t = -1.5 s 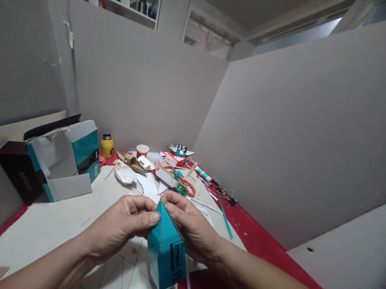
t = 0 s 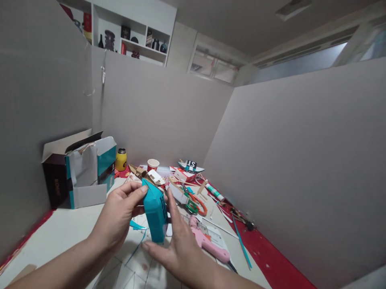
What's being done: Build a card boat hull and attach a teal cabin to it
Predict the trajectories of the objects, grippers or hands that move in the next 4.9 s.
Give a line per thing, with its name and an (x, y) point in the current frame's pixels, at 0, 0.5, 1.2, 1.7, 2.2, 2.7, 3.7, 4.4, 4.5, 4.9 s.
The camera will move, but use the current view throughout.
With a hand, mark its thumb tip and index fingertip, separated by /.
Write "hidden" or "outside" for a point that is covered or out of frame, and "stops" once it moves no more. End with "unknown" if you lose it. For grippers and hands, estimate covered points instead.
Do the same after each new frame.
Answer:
teal and white card boat hull: (155, 211) (184, 231) (184, 245) (168, 248) (167, 247) (164, 252) (163, 254) (160, 252) (160, 252) (156, 240)
left hand: (152, 184)/(150, 192) (149, 181)/(150, 175) (173, 211)/(169, 213) (165, 207)/(169, 199) (166, 216)/(167, 213) (166, 212)/(170, 216) (164, 213)/(168, 221) (162, 212)/(165, 219) (162, 211)/(166, 215) (164, 206)/(166, 202)
right hand: (147, 248)/(169, 190) (193, 216)/(161, 217) (186, 218)/(157, 247) (175, 225)/(171, 204) (173, 211)/(169, 214) (171, 216)/(167, 217) (168, 216)/(166, 222) (164, 215)/(162, 219) (164, 216)/(162, 218) (173, 214)/(169, 200)

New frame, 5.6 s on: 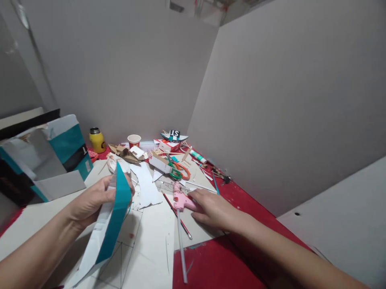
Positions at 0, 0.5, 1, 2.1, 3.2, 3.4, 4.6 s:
teal and white card boat hull: (109, 221) (86, 213) (93, 214) (93, 221) (93, 223) (92, 223) (110, 213)
pink hot glue gun: (183, 200) (206, 190) (210, 202) (179, 208) (186, 206) (187, 204) hidden
left hand: (125, 192)/(127, 187) (116, 182)/(128, 197) (123, 184)/(133, 201) (120, 193)/(131, 212) (125, 196)/(136, 211) (125, 195)/(137, 211) (125, 172)/(129, 174)
right hand: (192, 208)/(189, 201) (208, 192)/(201, 189) (201, 226)/(167, 200) (162, 234)/(146, 220) (168, 224)/(145, 208) (170, 218)/(145, 194) unknown

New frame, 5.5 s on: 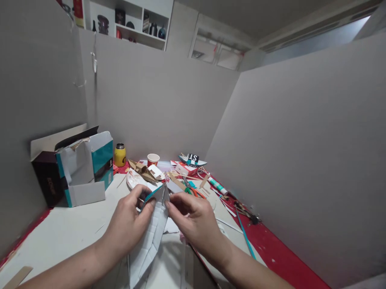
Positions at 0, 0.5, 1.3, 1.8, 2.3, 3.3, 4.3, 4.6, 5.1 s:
teal and white card boat hull: (149, 233) (150, 238) (147, 231) (149, 242) (154, 245) (153, 254) (140, 251) (138, 250) (139, 260)
left hand: (154, 199)/(155, 200) (155, 202)/(156, 204) (152, 197)/(152, 196) (155, 202)/(161, 200) (157, 204)/(158, 207) (155, 209)/(156, 217) (148, 200)/(150, 204) (146, 198)/(149, 204) (149, 204)/(155, 201)
right hand: (167, 205)/(165, 208) (167, 206)/(162, 210) (159, 204)/(157, 201) (161, 205)/(157, 208) (163, 205)/(159, 205) (162, 211)/(158, 216) (153, 207)/(149, 205) (160, 195)/(163, 192) (173, 200)/(169, 206)

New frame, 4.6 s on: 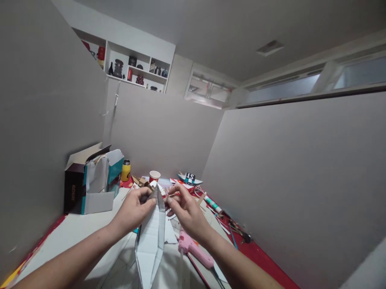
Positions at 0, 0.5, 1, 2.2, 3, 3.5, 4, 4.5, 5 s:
teal and white card boat hull: (151, 237) (155, 235) (160, 233) (157, 236) (154, 236) (157, 240) (157, 242) (156, 247) (151, 240)
left hand: (157, 200)/(158, 204) (161, 200)/(165, 199) (165, 202)/(171, 204) (161, 204)/(161, 210) (159, 201)/(157, 205) (160, 206)/(162, 209) (161, 209)/(163, 214) (160, 210)/(162, 215) (160, 203)/(160, 207)
right hand: (167, 197)/(169, 196) (177, 198)/(174, 203) (170, 205)/(165, 204) (163, 209)/(161, 208) (168, 201)/(169, 203) (165, 205)/(163, 208) (167, 208)/(164, 212) (164, 209)/(162, 213) (164, 208)/(160, 204)

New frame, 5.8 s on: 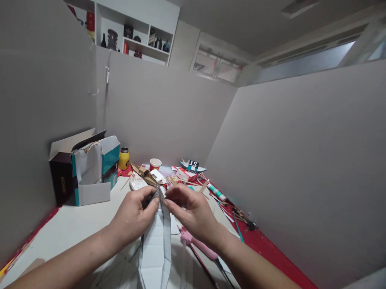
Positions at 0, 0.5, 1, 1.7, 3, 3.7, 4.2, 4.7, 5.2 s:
teal and white card boat hull: (155, 242) (158, 243) (158, 241) (158, 242) (162, 171) (146, 185) (160, 209) (160, 222) (167, 231)
left hand: (160, 197)/(162, 205) (162, 196)/(164, 204) (161, 195)/(168, 193) (161, 198)/(165, 207) (146, 179)/(151, 175) (158, 188)/(153, 179) (168, 211)/(169, 201) (165, 223)/(167, 219) (170, 207)/(167, 199)
right hand: (166, 200)/(167, 201) (182, 190)/(176, 178) (166, 205)/(162, 189) (165, 206)/(156, 200) (187, 183)/(190, 181) (182, 190)/(183, 193) (191, 175)/(190, 192) (182, 191)/(183, 189) (172, 202)/(171, 208)

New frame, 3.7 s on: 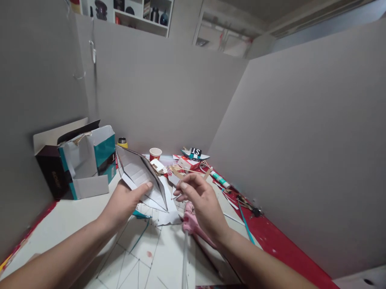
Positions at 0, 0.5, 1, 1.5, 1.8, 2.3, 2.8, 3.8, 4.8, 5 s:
teal and white card boat hull: (142, 178) (158, 203) (159, 215) (165, 226) (163, 230) (166, 234) (170, 231) (162, 237) (166, 227) (170, 230)
left hand: (154, 181)/(150, 172) (166, 206)/(168, 194) (164, 216)/(167, 212) (168, 200)/(166, 192) (164, 199)/(170, 191) (166, 198)/(173, 189) (154, 179)/(167, 183) unknown
right hand: (180, 182)/(183, 185) (191, 166)/(190, 185) (181, 183)/(182, 181) (171, 195)/(169, 202) (170, 195)/(165, 197) (171, 194)/(166, 197) (176, 189)/(171, 186) (171, 204)/(167, 206) (178, 201)/(169, 203) (178, 203)/(171, 206)

